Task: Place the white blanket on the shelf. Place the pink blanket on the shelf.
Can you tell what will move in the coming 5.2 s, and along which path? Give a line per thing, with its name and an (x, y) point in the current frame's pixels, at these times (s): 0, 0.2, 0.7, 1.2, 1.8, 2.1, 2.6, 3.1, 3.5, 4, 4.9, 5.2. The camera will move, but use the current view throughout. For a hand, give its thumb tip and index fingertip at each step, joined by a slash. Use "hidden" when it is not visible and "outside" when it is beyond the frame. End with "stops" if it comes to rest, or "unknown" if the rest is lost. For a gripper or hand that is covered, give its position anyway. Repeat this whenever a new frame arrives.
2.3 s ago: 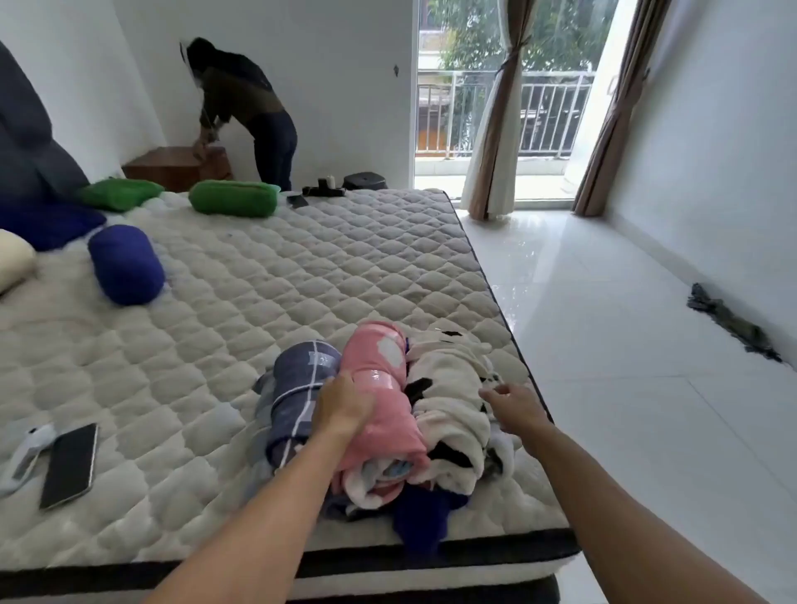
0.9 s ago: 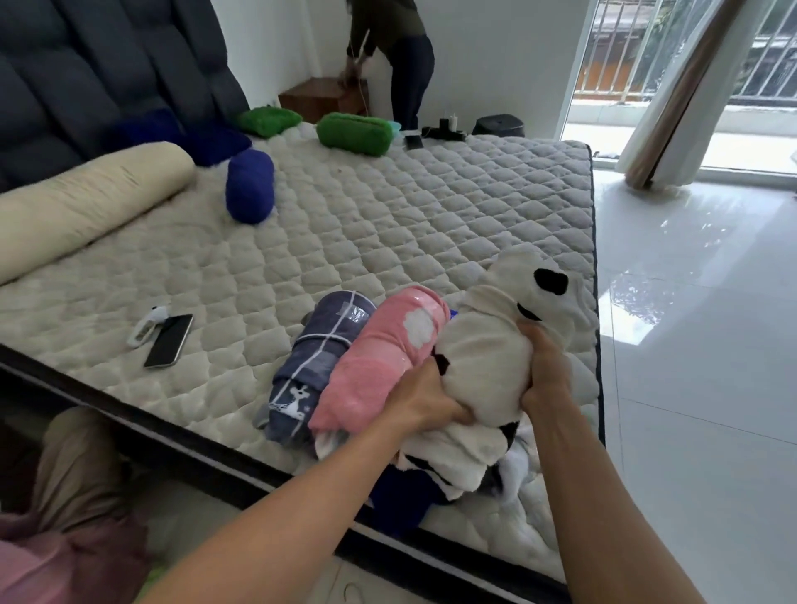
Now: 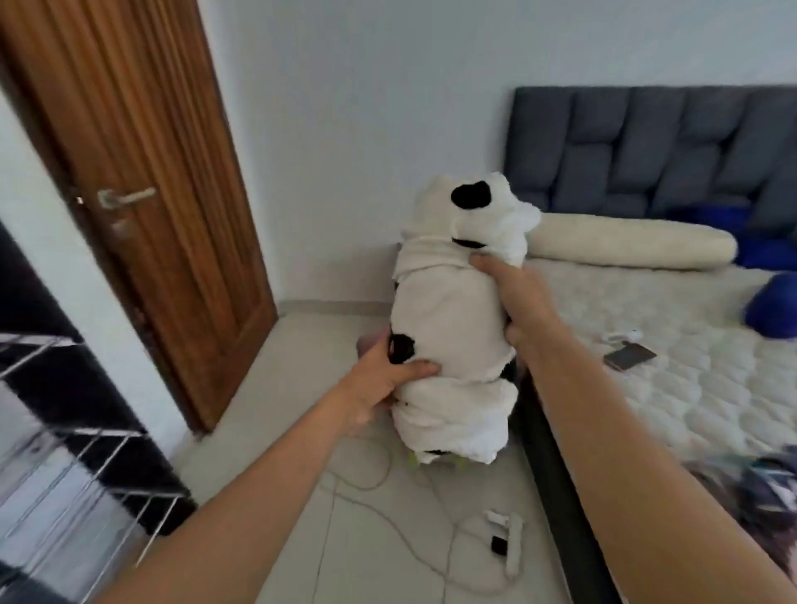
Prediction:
white blanket with black cow spots: (456, 321) (298, 300) (71, 331) outside outside outside outside hidden hidden hidden hidden hidden
left hand: (441, 367)/(421, 329) (293, 341)/(269, 313) (89, 346)/(56, 350) outside outside outside (4, 278)/outside (345, 323)/(343, 323) (618, 447)/(608, 442) outside outside outside
right hand: (472, 254)/(475, 251) (301, 242)/(309, 236) (11, 283)/(38, 262) outside outside outside (34, 290)/(31, 287) (366, 331)/(371, 331) (678, 496)/(693, 499) outside outside outside

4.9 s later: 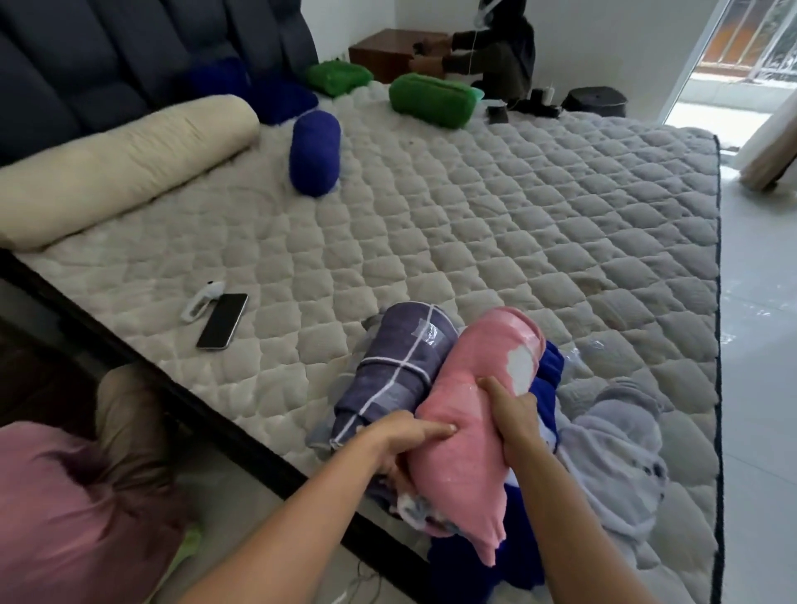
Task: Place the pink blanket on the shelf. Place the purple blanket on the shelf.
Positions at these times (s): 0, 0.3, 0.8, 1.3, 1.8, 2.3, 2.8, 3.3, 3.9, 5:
pink rolled blanket: (476, 423) (423, 368) outside hidden hidden hidden hidden hidden hidden hidden
left hand: (461, 429)/(434, 433) (394, 424)/(382, 405) outside unknown
right hand: (478, 376)/(510, 390) (413, 334)/(455, 314) outside unknown

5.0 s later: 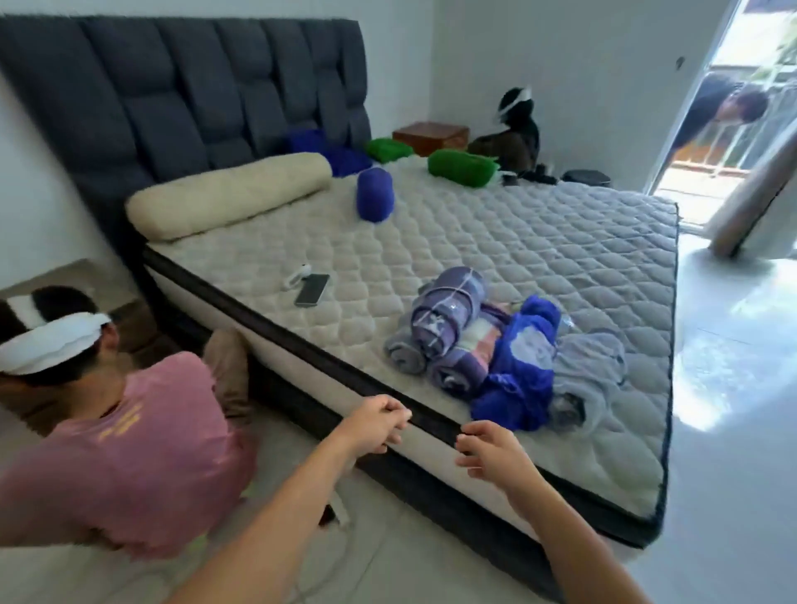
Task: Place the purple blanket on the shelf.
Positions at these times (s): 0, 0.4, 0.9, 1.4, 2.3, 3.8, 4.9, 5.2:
purple blanket with white lines and giraffe: (446, 311) (446, 311) (446, 311) (445, 307) (255, 332) hidden hidden hidden
left hand: (406, 408)/(405, 416) (461, 362)/(455, 364) (422, 298)/(418, 313) (439, 301)/(426, 315) (238, 343)/(244, 367) unknown
right hand: (457, 439)/(456, 433) (519, 382)/(518, 381) (458, 306)/(464, 320) (439, 289)/(446, 312) (257, 320)/(258, 323) unknown

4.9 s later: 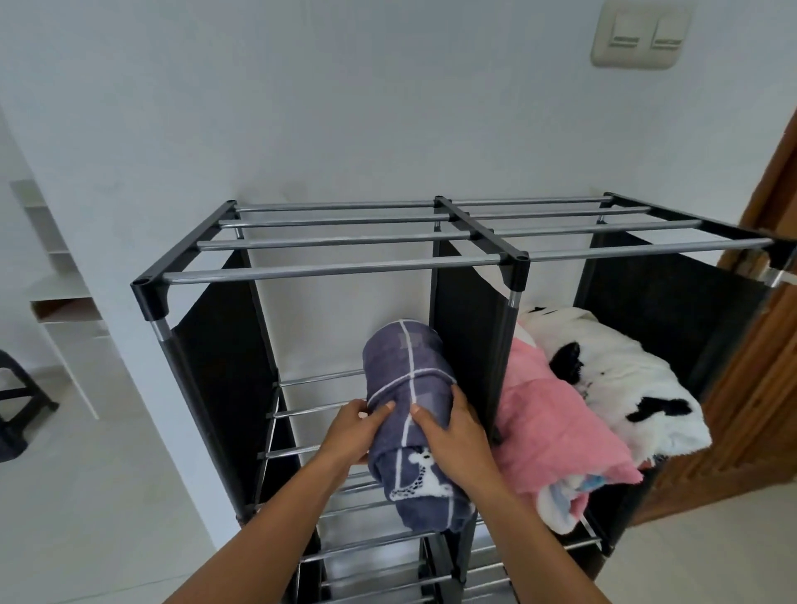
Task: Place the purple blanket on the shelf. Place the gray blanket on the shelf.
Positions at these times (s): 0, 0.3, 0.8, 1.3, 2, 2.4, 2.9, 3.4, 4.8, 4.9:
left hand: (391, 402)/(384, 412) (395, 409)/(390, 391) outside unknown
right hand: (413, 401)/(446, 375) (436, 467)/(453, 431) outside unknown

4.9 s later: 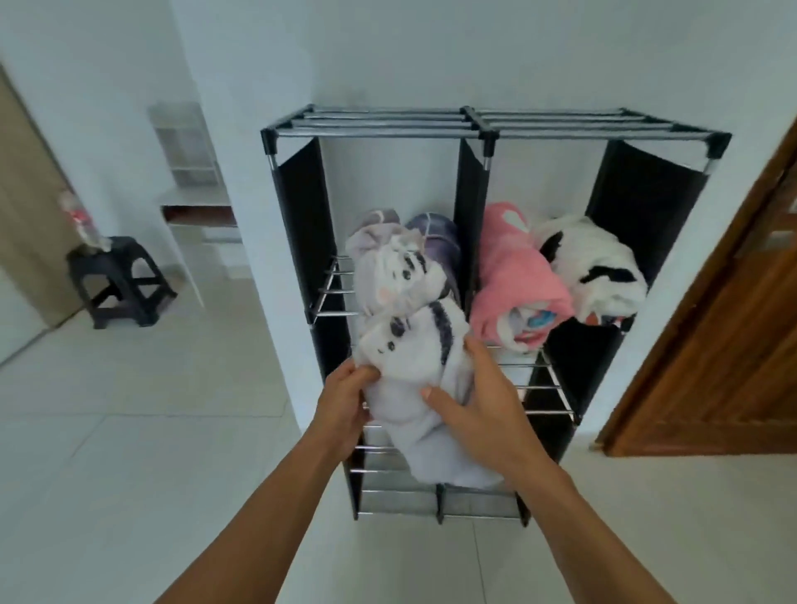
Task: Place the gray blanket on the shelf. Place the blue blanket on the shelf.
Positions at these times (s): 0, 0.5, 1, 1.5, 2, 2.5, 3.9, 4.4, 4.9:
light gray blanket with animal print: (413, 349) (356, 275) (362, 275) (362, 266) stops
left hand: (379, 376)/(389, 360) (337, 265)/(346, 256) (346, 259)/(351, 258) (344, 243)/(344, 235) (446, 280)/(443, 269) outside unknown
right hand: (421, 383)/(456, 326) (350, 265)/(385, 243) (355, 249)/(378, 237) (363, 241)/(379, 226) (493, 312)/(485, 302) outside unknown

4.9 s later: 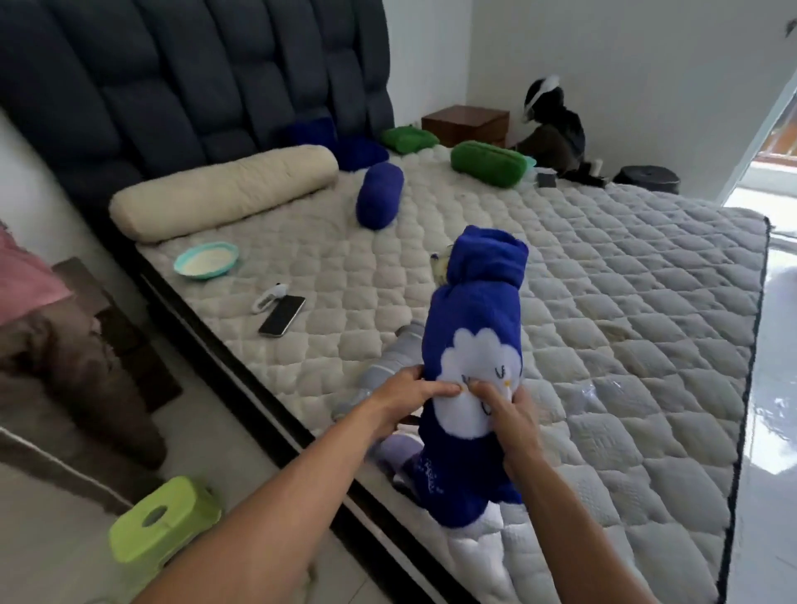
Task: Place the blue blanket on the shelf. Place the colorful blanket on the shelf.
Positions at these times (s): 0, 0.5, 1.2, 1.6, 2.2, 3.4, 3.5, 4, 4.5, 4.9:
colorful purple, cream and pink checked blanket: (401, 455) (401, 455) (401, 455) (401, 455) (401, 455) (401, 455) (401, 455) (401, 455) (401, 455) (455, 475)
left hand: (462, 390)/(455, 377) outside unknown
right hand: (468, 381)/(477, 372) outside unknown

